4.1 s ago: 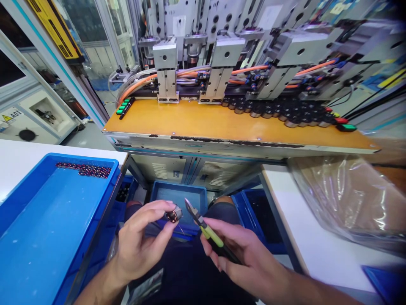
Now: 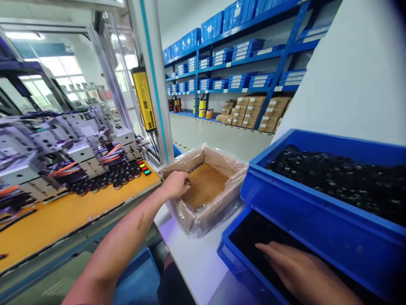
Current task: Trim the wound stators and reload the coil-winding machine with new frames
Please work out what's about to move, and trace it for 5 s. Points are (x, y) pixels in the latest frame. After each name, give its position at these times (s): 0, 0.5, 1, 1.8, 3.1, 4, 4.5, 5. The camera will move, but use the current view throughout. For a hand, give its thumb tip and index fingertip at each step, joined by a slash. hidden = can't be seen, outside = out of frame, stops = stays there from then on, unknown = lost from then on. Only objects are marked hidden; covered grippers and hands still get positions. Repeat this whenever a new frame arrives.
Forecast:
left hand: (194, 187)/(192, 181) outside/(155, 294) outside outside outside outside outside outside/(149, 303)
right hand: (273, 251)/(255, 251) (234, 254)/(232, 252) outside outside outside unknown

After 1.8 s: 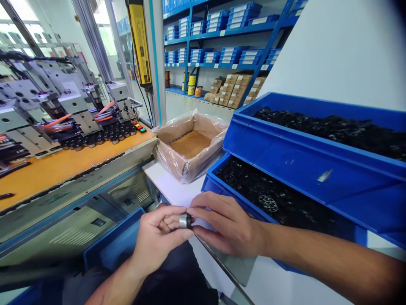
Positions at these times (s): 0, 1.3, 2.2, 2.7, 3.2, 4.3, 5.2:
silver stator core: (183, 221) (183, 220) (154, 214) (153, 213) (154, 208) (184, 216) (192, 223)
left hand: (193, 235)/(187, 210) (195, 232)/(187, 209) (161, 222)/(152, 222) (163, 221)/(158, 205) (163, 218)/(157, 198) (197, 231)/(189, 206) (192, 231)/(192, 216)

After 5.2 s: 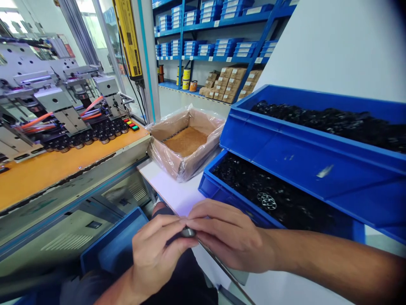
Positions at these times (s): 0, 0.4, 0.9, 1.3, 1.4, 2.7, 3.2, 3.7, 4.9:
silver stator core: (188, 232) (187, 222) (188, 220) (195, 214) (196, 216) hidden hidden hidden hidden
black plastic stator frame: (188, 227) (187, 216) (188, 215) (195, 209) (196, 211) hidden hidden hidden hidden
left hand: (190, 239)/(189, 224) (180, 224)/(184, 204) (184, 222)/(185, 210) (191, 224)/(191, 203) (189, 214)/(190, 202) (183, 139)/(180, 135) unknown
right hand: (201, 231)/(185, 228) (197, 224)/(188, 217) (197, 222)/(190, 218) (199, 216)/(194, 214) (198, 218)/(195, 215) unknown

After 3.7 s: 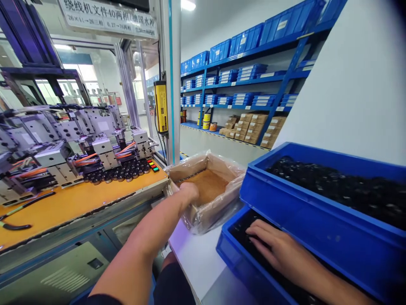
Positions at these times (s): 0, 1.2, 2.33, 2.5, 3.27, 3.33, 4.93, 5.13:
silver stator core: hidden (180, 304) outside outside outside outside (140, 273) (150, 272)
right hand: (252, 234)/(245, 237) outside outside/(191, 304) outside outside outside unknown

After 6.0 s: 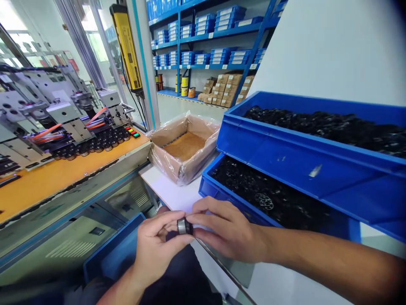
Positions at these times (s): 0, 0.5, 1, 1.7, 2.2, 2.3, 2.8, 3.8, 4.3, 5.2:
silver stator core: (181, 226) (183, 231) (188, 229) (189, 224) (187, 221) (189, 223) (94, 172) hidden hidden hidden
black plastic stator frame: (189, 227) (190, 233) (188, 224) (187, 218) (187, 216) (189, 218) (91, 168) hidden hidden hidden
left hand: (194, 239)/(187, 214) (196, 246)/(190, 217) (197, 237)/(191, 219) (184, 227)/(186, 204) (185, 228)/(187, 213) (186, 227)/(188, 215) (99, 176)/(98, 175) unknown
right hand: (197, 227)/(189, 221) (196, 234)/(189, 229) (200, 230)/(189, 224) (198, 225)/(189, 219) (197, 223)/(188, 216) (198, 224)/(188, 217) (192, 213)/(185, 200) unknown

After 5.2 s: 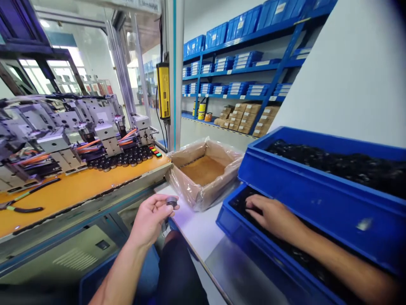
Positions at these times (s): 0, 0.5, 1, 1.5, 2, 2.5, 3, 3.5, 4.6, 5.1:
silver stator core: (172, 202) (190, 245) (215, 252) (213, 256) (215, 260) (217, 257) (216, 260) (217, 260) (216, 261) (184, 252)
black plastic stator frame: hidden (217, 251) (224, 255) (221, 259) (223, 265) (226, 262) (224, 263) (226, 264) (217, 255) (180, 249)
left hand: (175, 204)/(172, 200) (199, 263)/(192, 236) (225, 269)/(219, 241) (224, 279)/(216, 245) (227, 285)/(220, 248) (228, 279)/(223, 247) (227, 283)/(220, 246) (228, 282)/(222, 246) (214, 270)/(219, 259) (197, 265)/(186, 237)
right hand: (248, 206)/(249, 210) (217, 257)/(211, 245) (225, 261)/(221, 251) (225, 266)/(220, 253) (229, 273)/(225, 261) (230, 274)/(227, 256) (229, 268)/(224, 256) (232, 273)/(225, 258) (230, 265)/(220, 254) unknown

